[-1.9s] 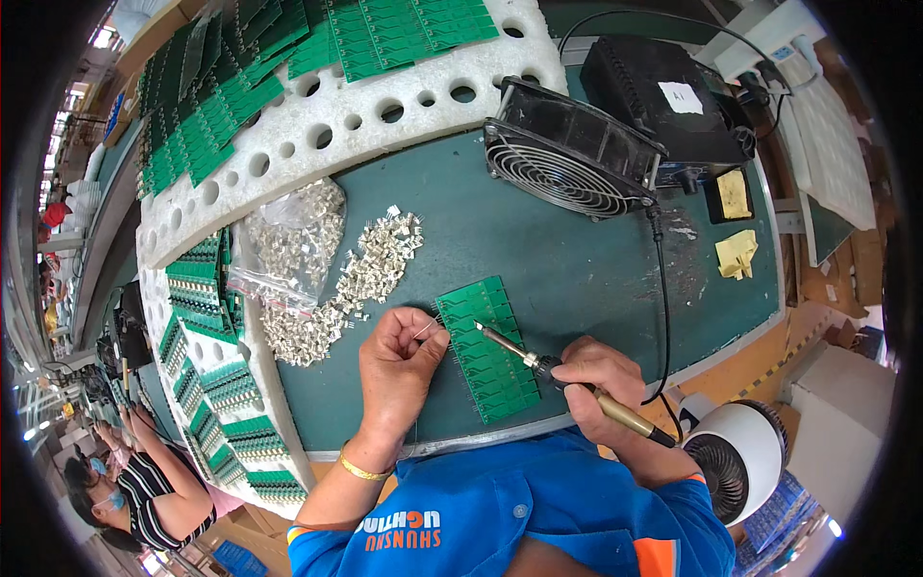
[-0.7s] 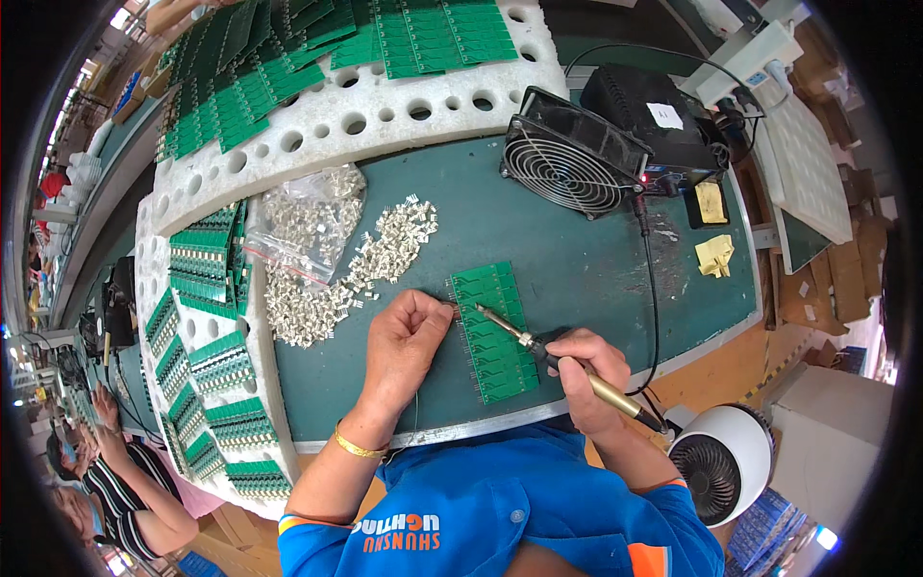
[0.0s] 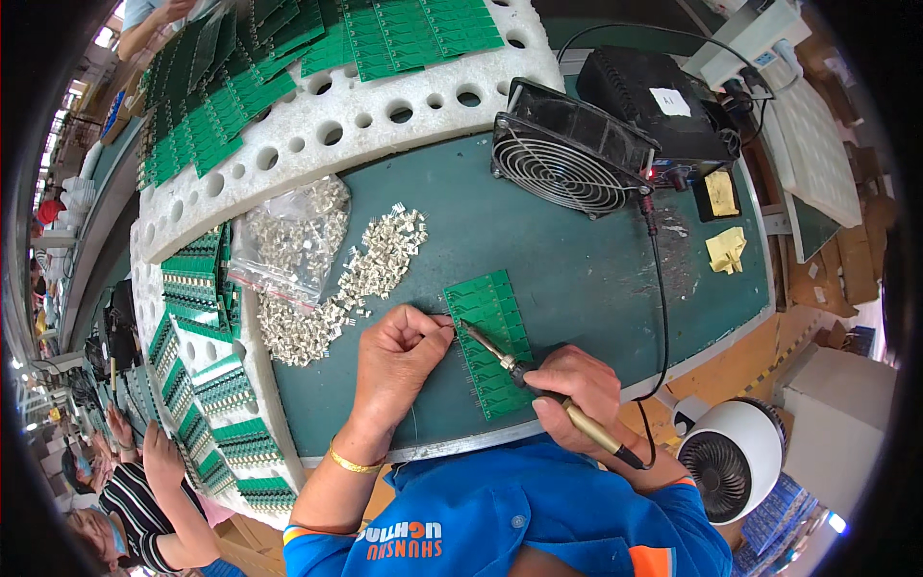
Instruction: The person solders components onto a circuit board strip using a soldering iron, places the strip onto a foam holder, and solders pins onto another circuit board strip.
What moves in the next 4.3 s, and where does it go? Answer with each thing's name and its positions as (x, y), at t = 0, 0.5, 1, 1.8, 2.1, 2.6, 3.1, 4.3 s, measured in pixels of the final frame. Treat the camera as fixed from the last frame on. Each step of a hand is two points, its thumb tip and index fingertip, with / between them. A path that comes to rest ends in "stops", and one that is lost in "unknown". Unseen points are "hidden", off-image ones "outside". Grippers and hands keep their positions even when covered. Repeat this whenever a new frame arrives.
thin solder wire: (444, 326) (445, 327) (446, 328) (447, 328) (433, 332) (426, 330) (443, 329) (442, 327)
left hand: (446, 333)/(439, 336) (448, 334)/(441, 337) (447, 333)/(440, 338) (448, 335)/(439, 340) (435, 337)/(428, 344) (425, 331)/(419, 337) (439, 334)/(434, 330) (442, 334)/(436, 328)
right hand: (527, 398)/(531, 375) (517, 415)/(526, 386) (509, 421)/(521, 391) (512, 417)/(520, 391) (521, 415)/(526, 390) (520, 403)/(523, 382) (532, 387)/(532, 369) (534, 385)/(532, 366)

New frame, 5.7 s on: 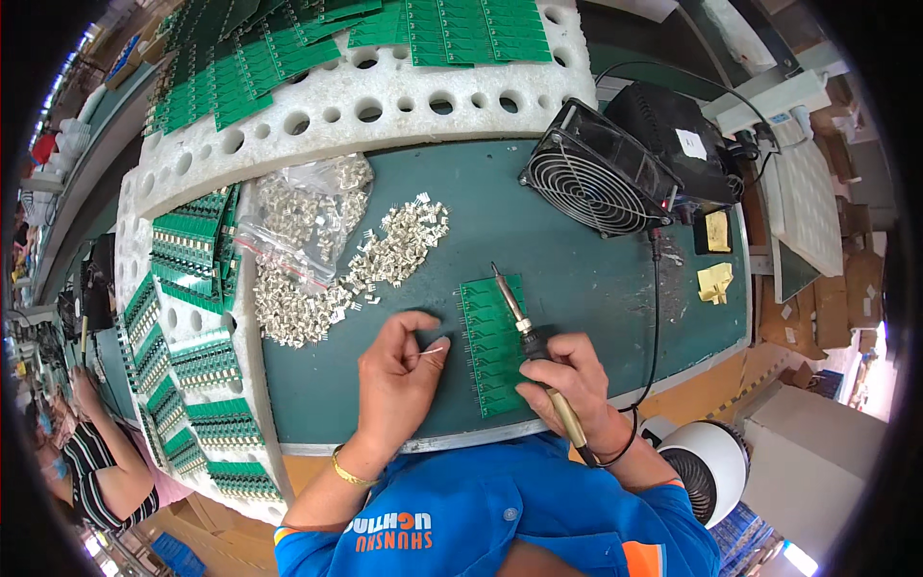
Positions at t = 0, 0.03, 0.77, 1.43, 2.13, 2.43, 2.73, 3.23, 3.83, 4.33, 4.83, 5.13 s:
soldering iron: (537, 352) (535, 353) (553, 349) (476, 303) (478, 283) (487, 268) (491, 273) (496, 271) (501, 271) (498, 268) (493, 278) (500, 282)
thin solder wire: (428, 352) (429, 354) (418, 355) (307, 364) (311, 338) (314, 335) (320, 335) (325, 336) stops
green circuit board strip: (498, 346) (498, 346) (476, 341) (363, 351) (367, 327) (375, 317) (382, 313) (388, 311) stops
left hand: (434, 335)/(423, 330) (439, 336)/(429, 330) (442, 344)/(446, 342) (333, 346)/(352, 326) (335, 323)/(355, 290) (338, 319)/(356, 291) (344, 317)/(360, 289) (349, 320)/(366, 292) (345, 324)/(368, 299) (345, 328)/(369, 302) (345, 321)/(369, 296) (342, 318)/(369, 296)
right hand: (512, 389)/(524, 369) (514, 387)/(524, 368) (507, 402)/(523, 367) (417, 337)/(435, 339) (422, 325)/(441, 324) (427, 311)/(448, 304) (434, 310)/(454, 308) (441, 307)/(461, 303) (450, 305)/(468, 297) (449, 300)/(466, 290) (439, 314)/(461, 303) unknown

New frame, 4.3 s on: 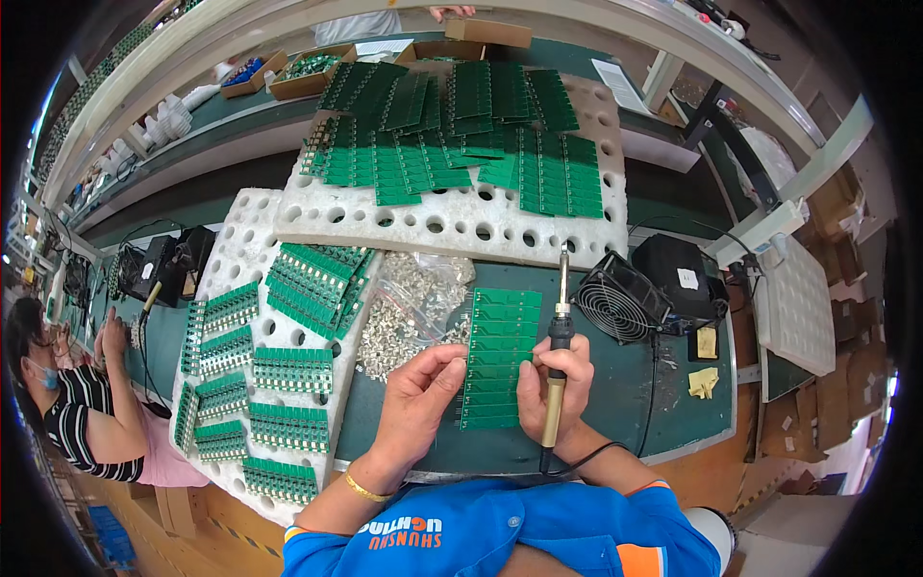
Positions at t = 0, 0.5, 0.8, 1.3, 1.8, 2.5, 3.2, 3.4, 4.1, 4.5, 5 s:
soldering iron: (560, 343) (556, 349) (561, 350) (569, 353) (564, 391) (559, 390) (573, 393) (579, 392) (565, 355) stops
thin solder wire: (436, 375) (434, 374) (433, 374) hidden hidden hidden hidden hidden (443, 445) stops
green circuit board strip: (500, 358) (497, 360) (495, 361) (486, 362) (490, 373) (487, 380) (485, 382) (483, 381) (496, 377) stops
left hand: (458, 365)/(473, 354) (455, 362)/(470, 352) (454, 359)/(469, 352) (475, 378)/(472, 354) (472, 387)/(471, 360) (469, 391)/(474, 362) (466, 392)/(470, 365) (465, 390)/(469, 364) (460, 371)/(477, 362) (453, 362)/(477, 362) (453, 363)/(477, 362)

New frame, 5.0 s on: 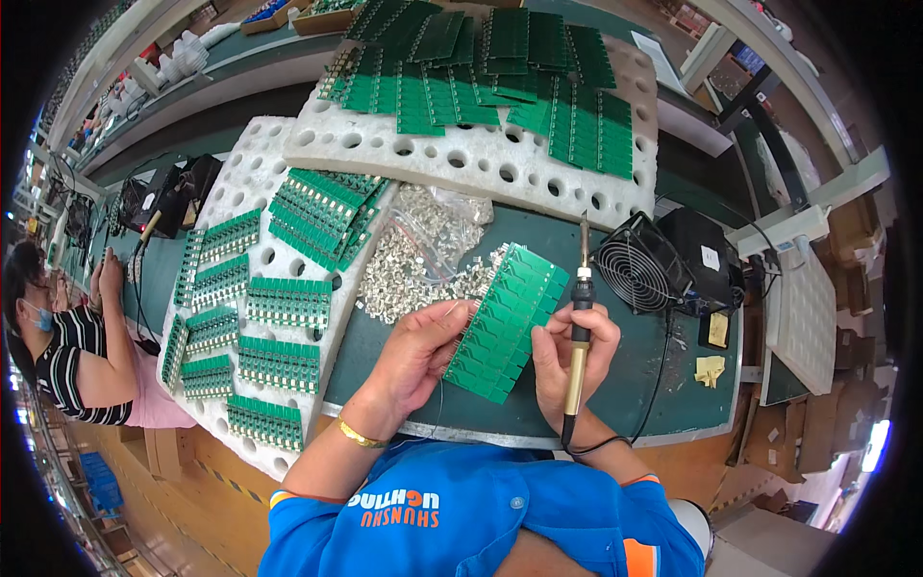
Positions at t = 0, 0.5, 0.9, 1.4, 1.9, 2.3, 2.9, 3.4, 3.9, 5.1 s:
soldering iron: (583, 310) (578, 310) (573, 314) (568, 316) (581, 324) (620, 345) (625, 353) (631, 355) (510, 398) (316, 418)
thin solder wire: (441, 395) (437, 390) (442, 313) (442, 314) (437, 310) (423, 323) (453, 340) (492, 360) hidden hidden
green circuit board strip: (506, 323) (498, 318) (498, 317) (500, 315) (493, 311) (535, 103) (531, 28) hidden hidden hidden
left hand: (461, 305)/(485, 308) (459, 299)/(480, 304) (456, 301)/(476, 304) (454, 306)/(470, 303) (455, 304)/(462, 310) (501, 94)/(510, 106) (542, 34)/(535, 40) (512, 244)/(532, 261) (478, 422)/(491, 444) (240, 410)/(235, 412)
right hand: (531, 330)/(572, 311) (532, 329)/(570, 310) (526, 332)/(558, 321) (527, 329)/(558, 317) (538, 331)/(570, 326) (581, 349)/(615, 350) (582, 365)/(615, 362) (592, 385)/(605, 374) (483, 417)/(499, 412) (335, 437)/(304, 434)

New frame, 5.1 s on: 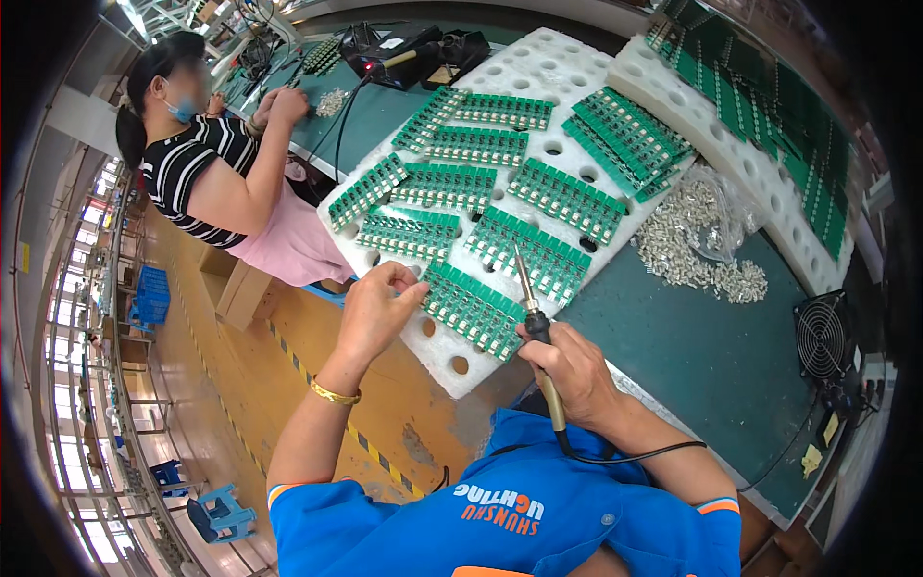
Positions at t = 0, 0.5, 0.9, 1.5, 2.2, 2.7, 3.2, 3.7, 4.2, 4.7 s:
soldering iron: (539, 335) (547, 332) (560, 332) (641, 358) (782, 438) (773, 440) (756, 438) (731, 434) (729, 433) (744, 439)
thin solder wire: hidden hidden (360, 340) (374, 379) (763, 366) (740, 428) (722, 442) (704, 428) (694, 426) (670, 407)
green circuit board strip: (472, 310) (470, 314) (469, 316) (488, 342) (790, 347) (770, 369) (753, 377) (736, 375) stops
left hand: (422, 288)/(410, 287) (420, 285)/(414, 287) (420, 282)/(414, 290) (421, 316)/(417, 325) (751, 344)/(768, 342) (732, 399)/(740, 394) (710, 418)/(721, 415) (688, 427)/(697, 425) (684, 427)/(696, 422) (690, 394)/(684, 395)
right hand: (537, 365)/(526, 345) (534, 356)/(533, 340) (542, 353)/(547, 341) (605, 376)/(630, 371) (754, 435)/(776, 436) (745, 436)/(767, 438) (731, 436)/(750, 438) (711, 438)/(728, 436) (704, 439)/(729, 434) (711, 439)/(739, 439)

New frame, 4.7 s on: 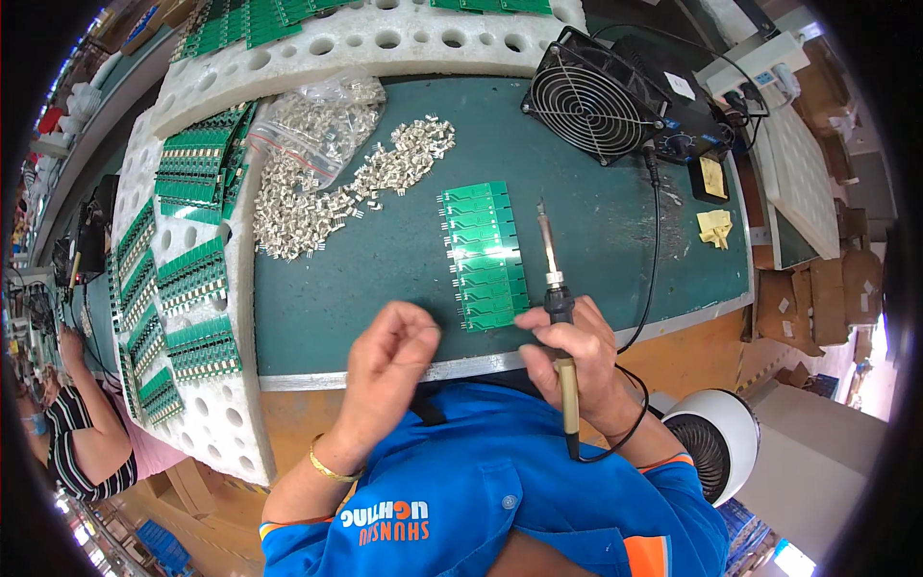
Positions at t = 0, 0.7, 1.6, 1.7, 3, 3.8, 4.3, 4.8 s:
soldering iron: (561, 314) (537, 279) (535, 240) (534, 240) (525, 246) (515, 259) (510, 265) (508, 271)
thin solder wire: (418, 364) (463, 316) (401, 235) stops
left hand: (432, 331)/(430, 335) (439, 320)/(425, 326) (398, 239)/(386, 248) stops
right hand: (517, 344)/(543, 330) (504, 319)/(526, 302) (515, 250)/(520, 239) (515, 250)/(519, 240) (505, 257)/(514, 242) (495, 289)/(507, 259) (490, 302)/(503, 265) (490, 305)/(499, 270)

